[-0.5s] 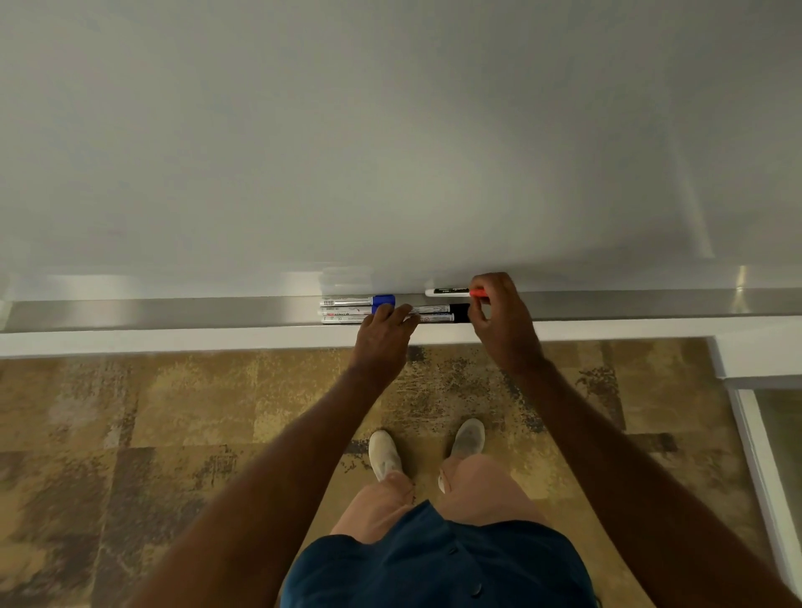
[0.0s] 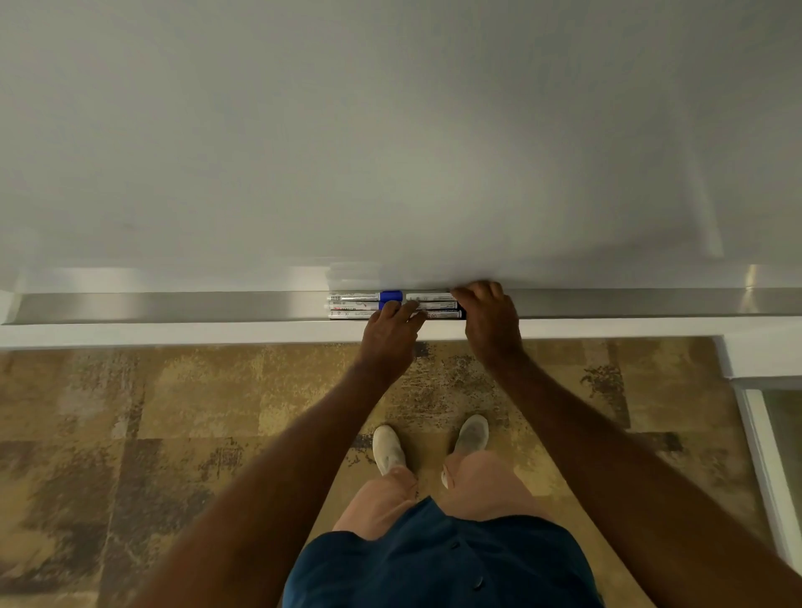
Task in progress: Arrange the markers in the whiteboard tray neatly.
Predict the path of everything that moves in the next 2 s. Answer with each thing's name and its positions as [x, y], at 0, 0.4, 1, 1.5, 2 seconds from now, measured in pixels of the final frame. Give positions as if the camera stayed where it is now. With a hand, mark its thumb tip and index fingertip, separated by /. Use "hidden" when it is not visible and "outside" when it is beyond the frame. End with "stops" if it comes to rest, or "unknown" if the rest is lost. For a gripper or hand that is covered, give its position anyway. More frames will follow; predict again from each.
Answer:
left hand: [409, 342]/[420, 312] [404, 335]/[412, 312] [328, 313]/[325, 291] [325, 315]/[326, 294] [347, 326]/[333, 298]

